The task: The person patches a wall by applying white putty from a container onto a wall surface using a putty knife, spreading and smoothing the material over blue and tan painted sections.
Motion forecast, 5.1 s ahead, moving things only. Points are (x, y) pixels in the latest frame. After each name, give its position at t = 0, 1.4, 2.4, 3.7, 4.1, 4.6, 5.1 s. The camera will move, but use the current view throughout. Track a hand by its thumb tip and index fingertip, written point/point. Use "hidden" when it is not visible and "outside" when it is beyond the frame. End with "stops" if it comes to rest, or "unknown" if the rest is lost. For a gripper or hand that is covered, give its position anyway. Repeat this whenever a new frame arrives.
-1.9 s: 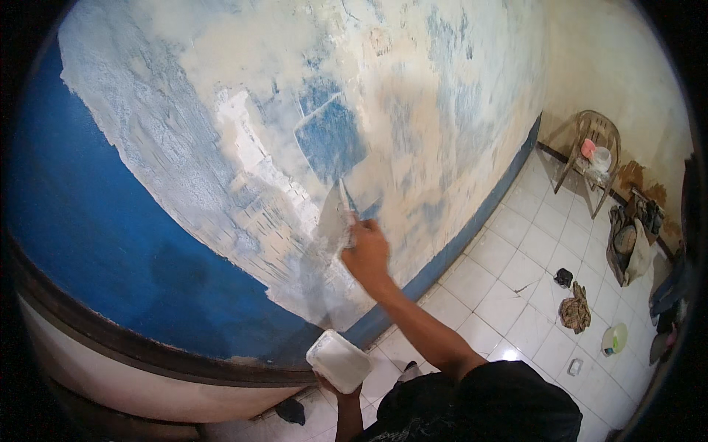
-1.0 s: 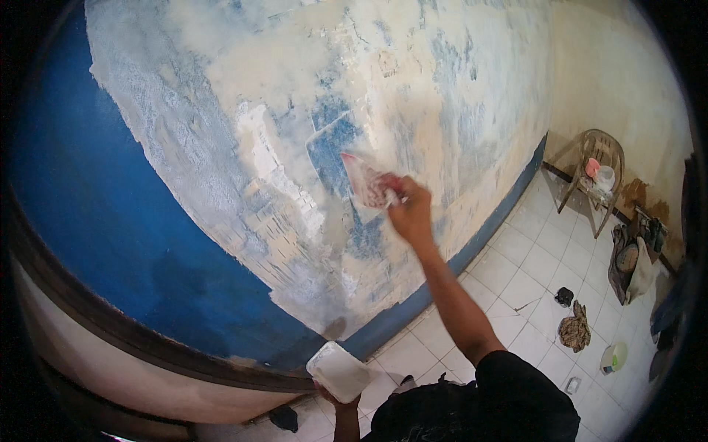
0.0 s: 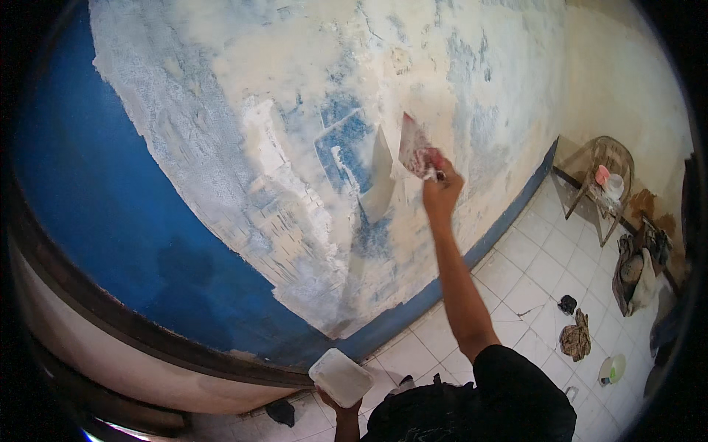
red putty knife: (417, 149) (375, 201) (349, 69) (330, 74) (285, 40) (334, 130) (328, 97)
white plastic putty container: (341, 378) (333, 372) (334, 362) (371, 386) (372, 386) (371, 393) hidden
left hand: (323, 389)/(330, 366) (307, 379)/(321, 359) (308, 371)/(322, 350) (351, 399)/(357, 379) (349, 398)/(357, 381) (352, 406)/(356, 390) unknown
right hand: (420, 171)/(421, 150) (380, 184)/(416, 179) (371, 99)/(345, 78) (357, 105)/(328, 85) (304, 63)/(281, 46) (349, 150)/(330, 136) (344, 116)/(321, 103)

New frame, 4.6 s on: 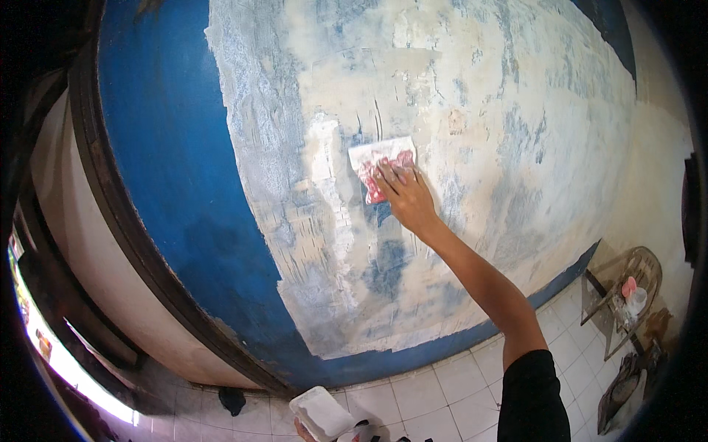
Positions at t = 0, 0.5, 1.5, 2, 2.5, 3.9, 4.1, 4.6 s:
red putty knife: (383, 166) (387, 135) (386, 89) (395, 191) (392, 224) (376, 203) (383, 186) (392, 257)
right hand: (390, 187)/(377, 169) (395, 157)/(378, 139) (405, 119)/(387, 101) (404, 209)/(391, 195) (398, 239)/(387, 225) (383, 222)/(370, 208) (393, 218)/(379, 203) (395, 273)/(386, 260)

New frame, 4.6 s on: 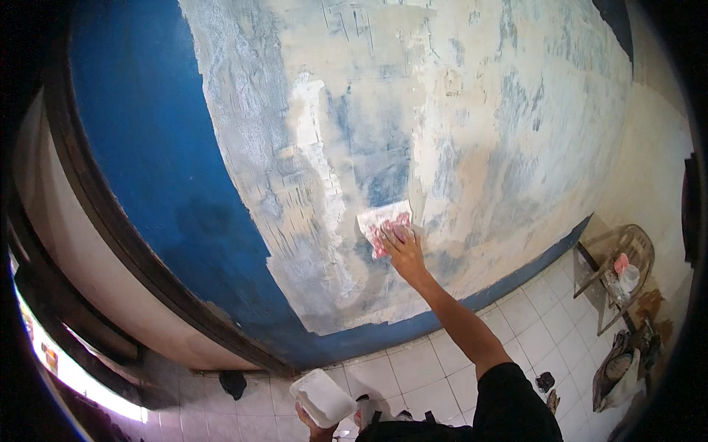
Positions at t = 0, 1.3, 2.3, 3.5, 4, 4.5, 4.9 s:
red putty knife: (386, 227) (406, 142) (402, 240) (379, 199) (378, 242) (385, 265) (376, 216)
right hand: (390, 243)/(380, 230) (411, 175)/(402, 154) (404, 255)/(397, 242) (383, 230)/(374, 217) (382, 261)/(372, 253) (388, 281)/(378, 272) (377, 239)/(370, 228)

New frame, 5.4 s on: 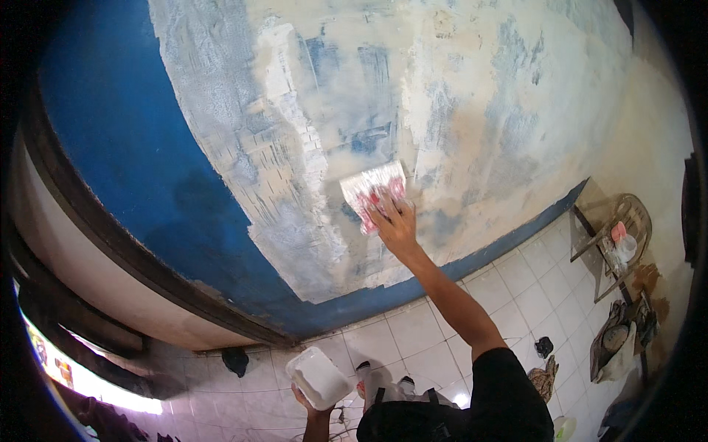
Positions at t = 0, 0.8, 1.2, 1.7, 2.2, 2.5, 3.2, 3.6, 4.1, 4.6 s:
red putty knife: (375, 192) (392, 127) (391, 209) (398, 132) (397, 234) (368, 121) (371, 199) (371, 257) (403, 301) (412, 311)
white plastic putty container: (319, 378) (319, 371) (322, 369) (322, 364) (322, 368) (321, 359) (297, 342) (298, 336) (359, 320) (394, 311)
left hand: (289, 384)/(309, 363) (290, 378)/(310, 355) (293, 374)/(315, 352) (293, 369)/(315, 348) (292, 372)/(314, 351) (290, 365)/(313, 343) (265, 342)/(290, 324) (268, 332)/(299, 314) (330, 304)/(362, 293) (368, 292)/(397, 287)
right hand: (381, 217)/(370, 205) (396, 151)/(385, 141) (396, 226)/(385, 220) (404, 162)/(394, 151) (405, 251)/(394, 239) (375, 149)/(363, 135) (372, 224)/(362, 216) (374, 270)/(365, 257) (412, 316)/(419, 298) (416, 324)/(430, 304)

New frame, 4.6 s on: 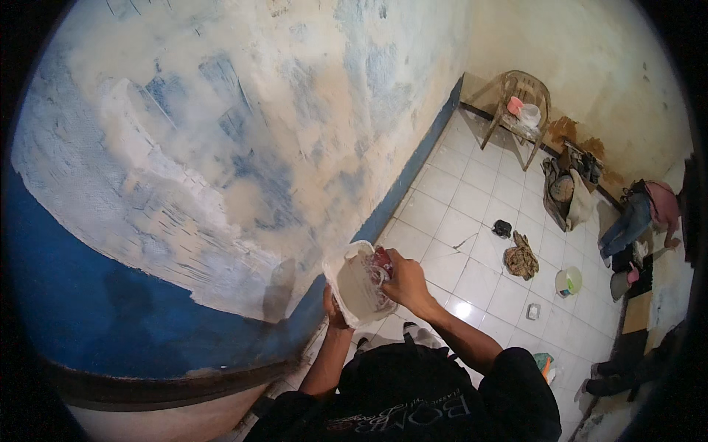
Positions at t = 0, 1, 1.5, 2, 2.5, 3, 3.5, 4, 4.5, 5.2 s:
red putty knife: (374, 274) (365, 277) (369, 277) (349, 285) (323, 246) (303, 206) (281, 154) (308, 209) (272, 181) (294, 209)
white plastic putty container: (358, 284) (360, 284) (334, 289) (310, 293) (301, 305) (295, 322) (295, 326) (292, 332) stops
left hand: (326, 282)/(346, 262) (328, 281)/(348, 262) (299, 293)/(316, 271) (279, 300)/(295, 277) (270, 308)/(283, 289) (268, 334)/(277, 314) (263, 336)/(278, 315) (269, 346)/(273, 327) stops
right hand: (385, 283)/(385, 259) (377, 283)/(377, 263) (377, 285)/(374, 267) (355, 283)/(353, 282) (335, 243)/(330, 247) (307, 197)/(309, 211) (281, 145)/(293, 161) (317, 201)/(319, 213) (283, 153)/(286, 167) (297, 199)/(299, 212)

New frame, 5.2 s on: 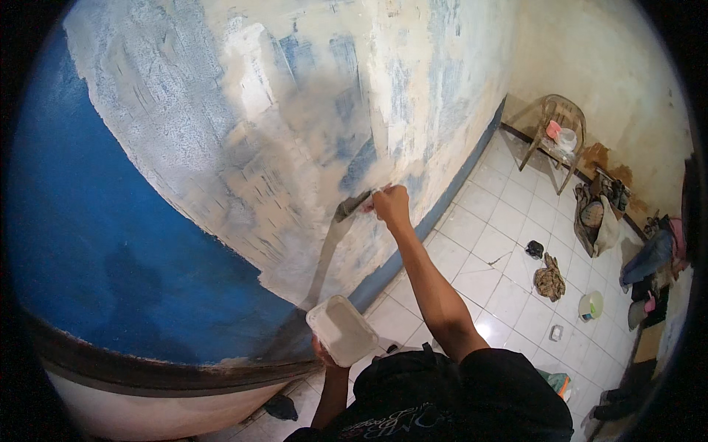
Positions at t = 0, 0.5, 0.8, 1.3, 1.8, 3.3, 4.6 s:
red putty knife: (371, 202) (388, 150) (380, 203) (376, 136) (364, 160) (370, 179) (384, 194)
left hand: (314, 339)/(324, 319) (311, 334)/(323, 317) (311, 331)/(324, 315) (312, 332)/(330, 314) (312, 331)/(328, 314) (323, 334)/(340, 314) (309, 335)/(324, 317)
right hand: (374, 193)/(375, 206) (402, 141)/(398, 157) (390, 191)/(389, 201) (392, 124)/(390, 140) (380, 136)/(382, 149) (383, 156)/(380, 167) (388, 213)/(383, 200)

